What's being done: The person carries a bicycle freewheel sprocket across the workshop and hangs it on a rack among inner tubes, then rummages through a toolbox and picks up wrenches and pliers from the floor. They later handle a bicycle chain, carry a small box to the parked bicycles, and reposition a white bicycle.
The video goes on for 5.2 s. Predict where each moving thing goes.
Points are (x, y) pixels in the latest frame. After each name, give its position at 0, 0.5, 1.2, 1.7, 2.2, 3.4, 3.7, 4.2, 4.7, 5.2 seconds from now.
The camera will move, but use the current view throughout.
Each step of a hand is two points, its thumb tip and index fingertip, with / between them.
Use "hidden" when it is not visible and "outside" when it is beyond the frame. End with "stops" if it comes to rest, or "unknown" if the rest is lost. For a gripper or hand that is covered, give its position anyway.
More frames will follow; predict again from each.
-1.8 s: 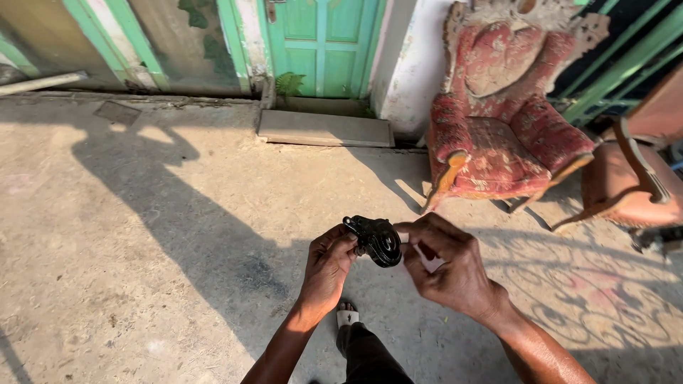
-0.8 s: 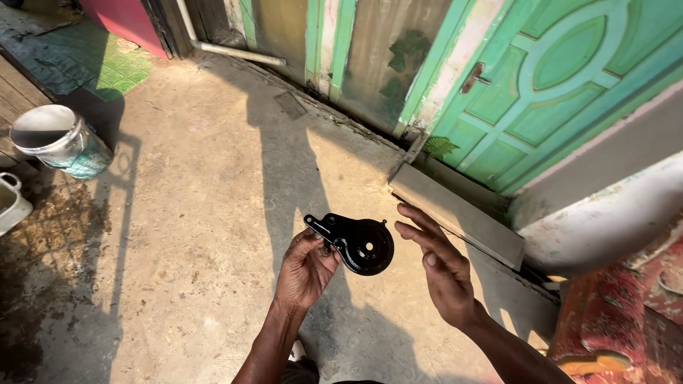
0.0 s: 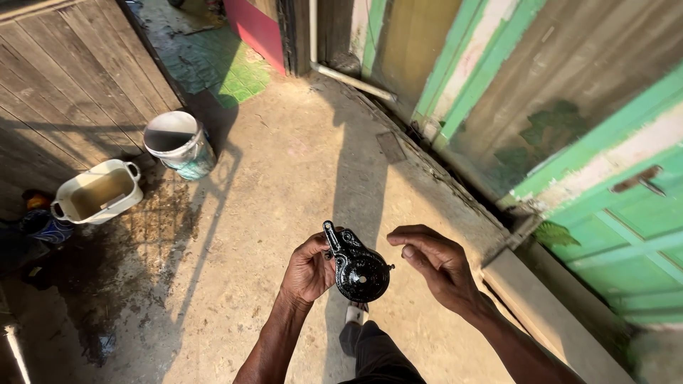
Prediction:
black bicycle band brake: (357, 270) (312, 138) (254, 22) outside outside outside outside outside outside outside
left hand: (329, 238)/(340, 232) (284, 122)/(293, 118) (238, 20)/(242, 17) outside outside outside outside outside outside outside
right hand: (404, 251)/(391, 240) (342, 119)/(337, 116) (274, 7)/(271, 2) outside outside outside outside outside outside outside

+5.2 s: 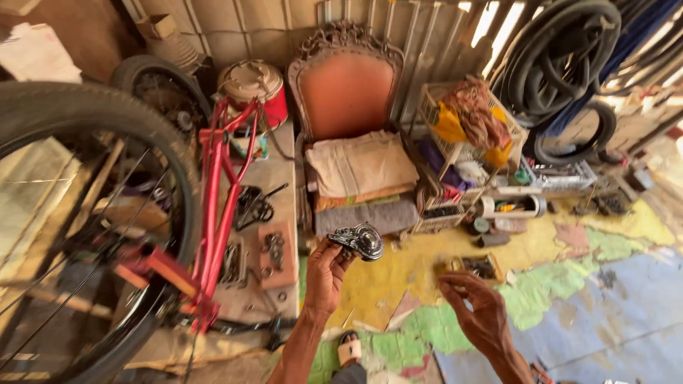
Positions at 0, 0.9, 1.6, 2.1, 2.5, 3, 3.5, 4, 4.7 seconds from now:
black bicycle band brake: (361, 241) (339, 191) (299, 169) (291, 158) (287, 166) (284, 166) (289, 167) (289, 167) hidden
left hand: (337, 247)/(341, 242) (327, 195)/(328, 189) (288, 164)/(289, 162) (284, 152)/(284, 152) (279, 160)/(280, 161) (284, 166)/(276, 165) (291, 162)/(291, 163) (354, 146)/(352, 147) (480, 169)/(470, 190)
right hand: (446, 290)/(441, 282) (416, 172)/(412, 172) (418, 161)/(417, 163) (381, 130)/(378, 131) (354, 122)/(350, 123) (340, 127)/(336, 129) (347, 123)/(345, 126) (390, 126)/(390, 126) (520, 191)/(522, 192)

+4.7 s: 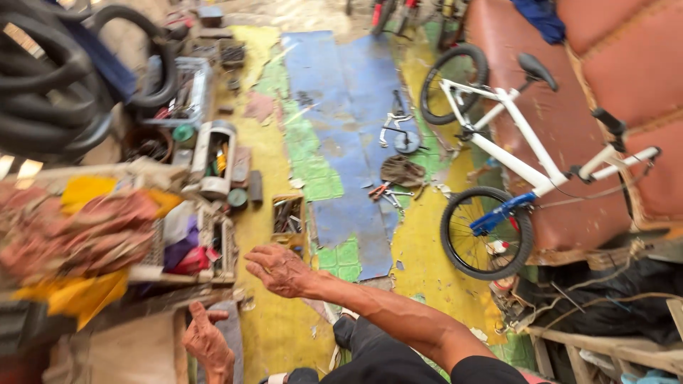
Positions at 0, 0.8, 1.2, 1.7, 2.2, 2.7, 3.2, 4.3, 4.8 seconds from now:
black chainring sprocket with crank arm: (406, 142) (406, 142) (406, 142) (406, 142) (406, 142) (406, 142) (406, 142) (403, 140) (377, 139)
left hand: (193, 303)/(224, 317) (345, 158)/(351, 172) (352, 106)/(354, 119) (348, 80)/(342, 89) (346, 70)/(335, 82) (357, 69)/(343, 77) (343, 85)/(331, 95) (305, 117)/(296, 126) (308, 113)/(303, 123)
right hand: (250, 269)/(248, 257) (406, 176)/(404, 171) (400, 132)/(401, 132) (391, 117)/(395, 116) (396, 99)/(402, 101) (404, 93)/(409, 96) (400, 102)/(405, 105) (386, 105)/(390, 108) (376, 99)/(378, 103)

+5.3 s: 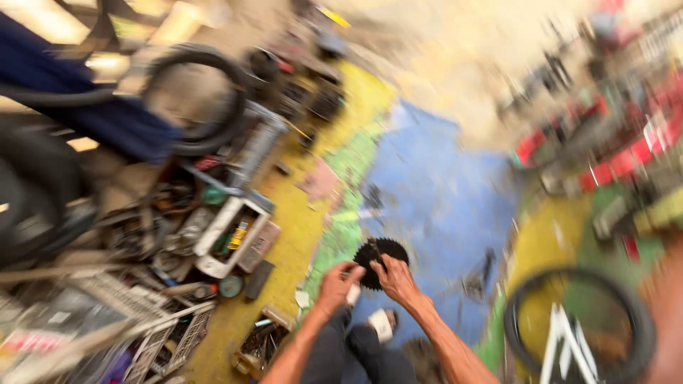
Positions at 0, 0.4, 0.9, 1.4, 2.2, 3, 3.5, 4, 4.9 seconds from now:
black chainring sprocket with crank arm: (380, 262) (307, 223) (205, 213) (114, 118) outside (78, 133) (87, 187) (75, 206) (49, 211)
left hand: (361, 270)/(359, 266) (267, 228)/(265, 223) (103, 225)/(112, 217) (38, 265)/(54, 258) (6, 206)/(16, 204) (26, 233)/(28, 238) outside/(3, 209) outside/(2, 226) outside
right hand: (374, 262)/(382, 266) (282, 223)/(295, 222) (129, 203)/(151, 204) outside/(24, 89) outside outside outside outside outside

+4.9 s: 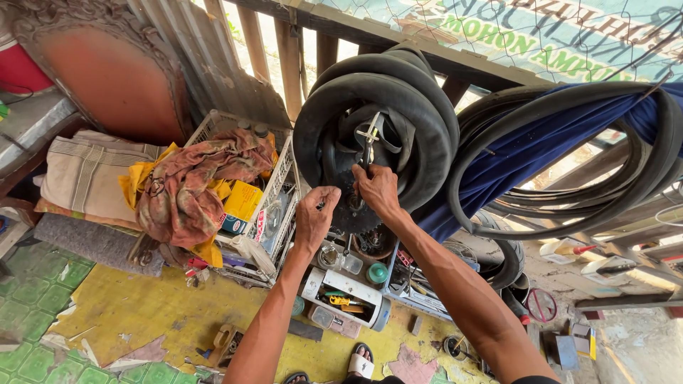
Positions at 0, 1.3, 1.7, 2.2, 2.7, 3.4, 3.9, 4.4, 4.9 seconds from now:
black chainring sprocket with crank arm: (355, 203) (363, 171) (363, 171) (363, 171) (363, 171) hidden hidden hidden hidden
left hand: (336, 190)/(336, 191) (301, 239)/(303, 240) (228, 303)/(238, 305) outside outside outside outside outside outside
right hand: (355, 165)/(357, 182) (385, 223)/(387, 223) (339, 257)/(342, 258) (263, 333)/(270, 323) outside outside outside outside outside

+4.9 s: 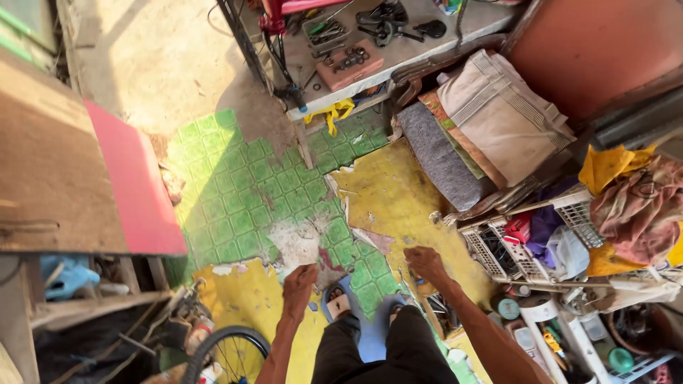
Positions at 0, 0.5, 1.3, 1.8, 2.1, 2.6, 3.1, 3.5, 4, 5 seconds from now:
left hand: (317, 262)/(320, 262) (384, 225)/(379, 231) (439, 216)/(432, 220) (355, 256)/(355, 257) (359, 271)/(357, 270) (345, 273)/(344, 270) (429, 298)/(429, 293) (427, 293)/(434, 290) (442, 315)/(456, 315) (455, 306)/(458, 301)
right hand: (391, 253)/(393, 243) (448, 240)/(445, 245) (496, 284)/(492, 290) (363, 319)/(363, 309) (348, 335)/(353, 325) (339, 333)/(341, 327) (403, 322)/(409, 324) (404, 308)/(411, 307) (402, 300)/(417, 297) (397, 297)/(409, 293)

